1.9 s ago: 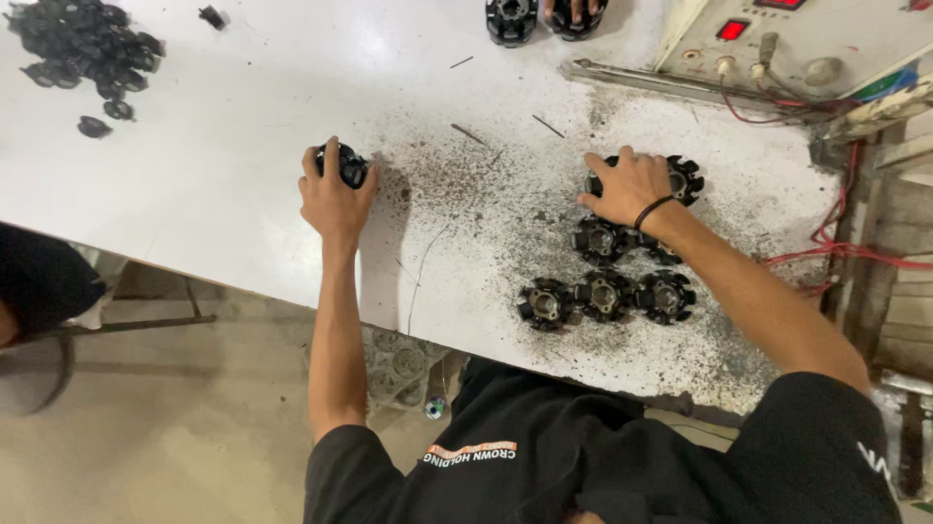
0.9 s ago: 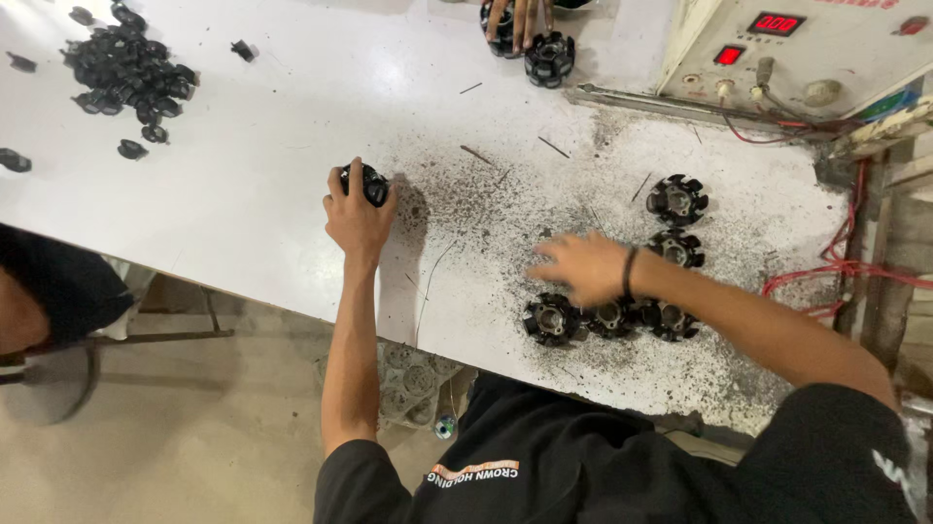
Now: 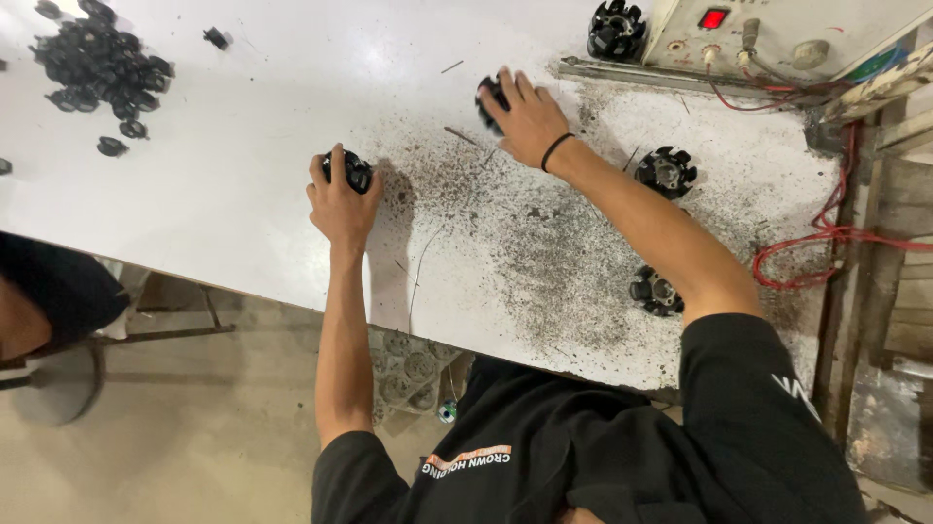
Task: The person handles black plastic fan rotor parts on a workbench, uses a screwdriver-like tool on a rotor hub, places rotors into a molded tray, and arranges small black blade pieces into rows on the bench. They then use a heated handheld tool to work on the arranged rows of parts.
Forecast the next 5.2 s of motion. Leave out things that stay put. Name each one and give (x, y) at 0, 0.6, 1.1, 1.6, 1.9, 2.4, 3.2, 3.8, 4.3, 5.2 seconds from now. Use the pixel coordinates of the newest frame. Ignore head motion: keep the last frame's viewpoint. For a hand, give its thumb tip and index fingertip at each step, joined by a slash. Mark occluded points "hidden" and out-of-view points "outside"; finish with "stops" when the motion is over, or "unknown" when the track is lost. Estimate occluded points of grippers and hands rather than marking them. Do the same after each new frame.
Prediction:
black rotor with metal hub: (345, 172) (352, 174) (380, 170) (385, 170) (387, 168) (387, 166) (563, 168) (653, 188) stops
black rotor with metal hub: hidden hidden hidden hidden hidden hidden (525, 178) (626, 284) (642, 266) (647, 246)
black rotor with metal hub: hidden hidden hidden hidden hidden hidden hidden (517, 190) (518, 188) (593, 273)
black rotor with metal hub: (497, 100) (502, 10) hidden hidden hidden hidden hidden hidden hidden hidden
black rotor with metal hub: (494, 112) (502, 21) (502, 21) hidden hidden hidden hidden hidden hidden hidden
black rotor with metal hub: (666, 172) (671, 196) (536, 148) outside stops
black rotor with metal hub: (662, 231) (662, 231) (532, 161) (522, 9) stops
black rotor with metal hub: (657, 290) (657, 290) (657, 290) (622, 292) (523, 179) (550, 36) stops
thin solder wire: (420, 265) (420, 265) (420, 265) (420, 265) (420, 265) (420, 265) (420, 265) (420, 265) (420, 265) (429, 227)
left hand: (379, 172)/(339, 141) (383, 180)/(346, 148) (413, 176)/(377, 144) (414, 179)/(382, 145) (418, 174)/(384, 138) (418, 168)/(384, 129) (539, 201)/(508, 163) (614, 281)/(612, 255) (532, 210)/(519, 192) (411, 229)/(413, 224)
right hand: (490, 149)/(476, 96) (639, 227)/(653, 179) (537, 194)/(526, 140) (612, 329)/(599, 281) (507, 207)/(493, 168) (484, 109)/(478, 56) (546, 182)/(563, 172) (633, 269)/(637, 249) (606, 294)/(631, 273) (574, 307)/(594, 283)

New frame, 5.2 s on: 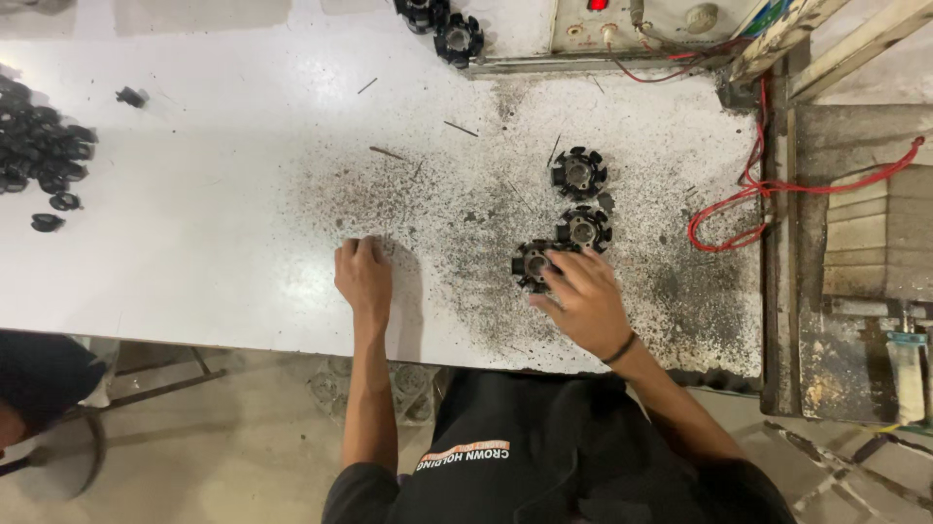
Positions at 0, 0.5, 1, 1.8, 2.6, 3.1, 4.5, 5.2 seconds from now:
soldering iron with cream handle and teal collar: (907, 354) (907, 354) (906, 351) (653, 313) (630, 270) (572, 285) (601, 254) (556, 194)
thin solder wire: (382, 245) (468, 230) (622, 364) (626, 328) hidden hidden hidden hidden
left hand: (372, 248)/(373, 243) (462, 239)/(465, 229) (634, 353)/(647, 347) (648, 331)/(662, 328) (513, 303)/(527, 291) (502, 298)/(521, 275) (559, 253)/(573, 238) (565, 272)/(580, 260)
right hand: (538, 299)/(554, 272) (834, 389)/(853, 396) (883, 379)/(909, 379) (652, 336)/(673, 321) (684, 318)/(650, 278) (626, 357)/(629, 331) (672, 325)/(675, 305) (659, 296)/(665, 274)

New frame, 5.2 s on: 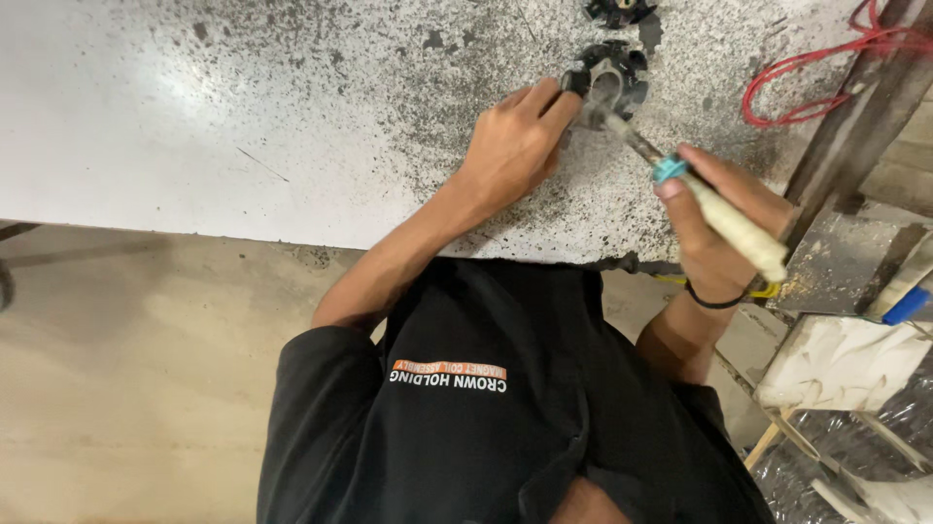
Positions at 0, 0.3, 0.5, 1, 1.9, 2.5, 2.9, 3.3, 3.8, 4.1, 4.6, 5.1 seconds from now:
soldering iron with cream handle and teal collar: (675, 175) (716, 113) (709, 99) (690, 70) (681, 191) (640, 191) (625, 215) (599, 211) (600, 213) (600, 211) (600, 210) (657, 179)
left hand: (552, 114)/(575, 100) (577, 4)/outside (551, 15)/outside (575, 23)/(599, 0) (529, 112)/(554, 97) (556, 115)/(576, 89) (471, 143)/(492, 122) (493, 159)/(504, 140) (496, 151)/(506, 136) (495, 154)/(504, 138) (505, 148)/(513, 127) (542, 77)/(590, 49)
right hand: (674, 181)/(689, 150) (720, 126)/(734, 88) (715, 111)/(729, 73) (690, 86)/(703, 49) (684, 198)/(692, 168) (648, 198)/(661, 168) (657, 224)/(639, 186) (607, 216)/(606, 189) (603, 221)/(603, 188) (609, 218)/(604, 187) (601, 213)/(599, 185) (664, 186)/(666, 158)

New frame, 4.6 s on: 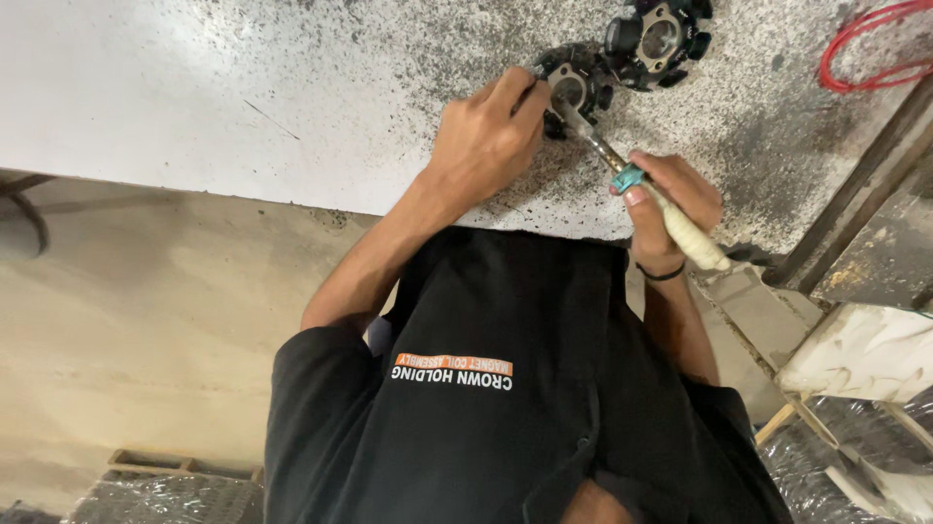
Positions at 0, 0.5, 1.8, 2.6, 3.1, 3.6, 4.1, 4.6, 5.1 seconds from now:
soldering iron with cream handle and teal collar: (634, 182) (717, 150) (707, 140) (725, 133) (761, 3) outside outside (751, 2) (911, 206)
left hand: (535, 109)/(545, 84) (582, 26)/outside (588, 57)/(605, 37) (588, 54)/(610, 29) unknown
right hand: (636, 185)/(636, 154) (709, 158)/(714, 125) (700, 148)/(706, 114) (728, 142)/(737, 109) (742, 17)/outside (774, 2)/outside outside (732, 15)/outside (874, 190)/(898, 153)

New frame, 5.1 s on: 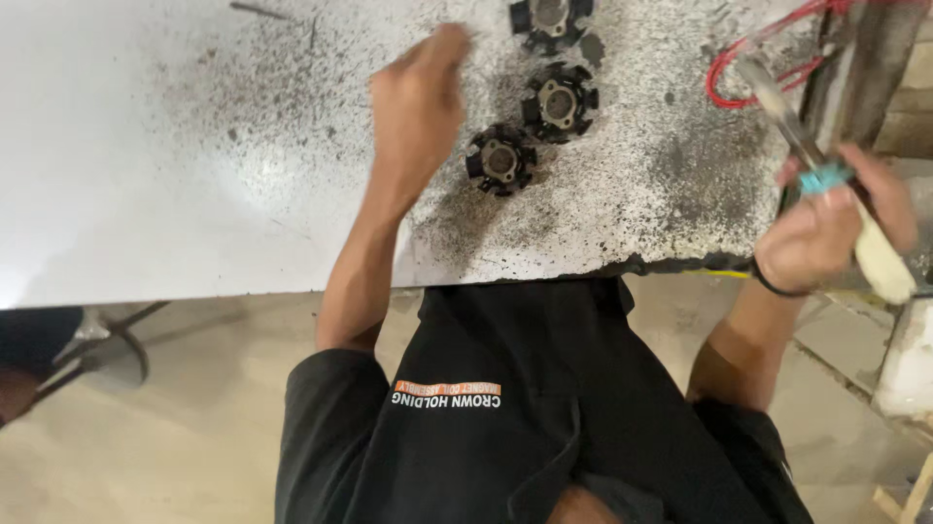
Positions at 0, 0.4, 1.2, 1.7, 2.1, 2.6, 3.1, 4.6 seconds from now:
soldering iron with cream handle and teal collar: (828, 185) (891, 231) (891, 225) (891, 225) (891, 225) (891, 225) (891, 225) hidden
white test probe with red wires: hidden hidden hidden hidden hidden outside (615, 50) hidden
left hand: (441, 54)/(459, 43) (356, 119)/(363, 120) (371, 140)/(372, 136) (372, 139)/(370, 136) (390, 125)/(387, 122) (407, 118)/(405, 115) (390, 126)/(396, 114) (415, 233)/(419, 226)
right hand: (832, 180)/(843, 143) (873, 267)/(846, 236) unknown

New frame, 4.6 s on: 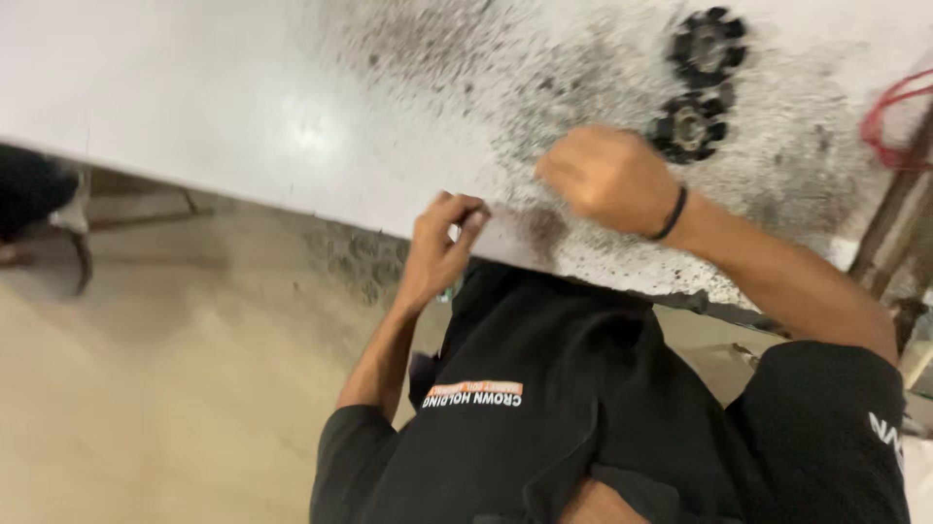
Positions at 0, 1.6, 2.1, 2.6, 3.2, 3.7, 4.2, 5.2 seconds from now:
black rotor with metal hub: (707, 47) (794, 108) hidden hidden (654, 130) (579, 7) outside outside
black rotor with metal hub: (688, 127) hidden hidden hidden (649, 132) (558, 21) (434, 8) outside
black rotor with metal hub: (614, 161) (614, 161) (614, 161) (614, 161) (598, 153) (519, 54) (501, 40) (501, 40)
clear molded plastic tray: (357, 259) (357, 259) (357, 259) (357, 259) (148, 261) (349, 156) (368, 149) (394, 146)
left hand: (476, 219)/(481, 213) (367, 224)/(374, 219) (470, 196)/(463, 198) (467, 200)/(457, 189) (221, 265)/(212, 268) (562, 119)/(569, 75) (665, 239)/(689, 193) (408, 52)/(368, 19)
right hand: (552, 167)/(537, 160) (754, 187)/(791, 113) (759, 163)/(786, 78) (764, 211)/(782, 128) (655, 160)/(670, 80) (566, 70)/outside (433, 40)/outside outside

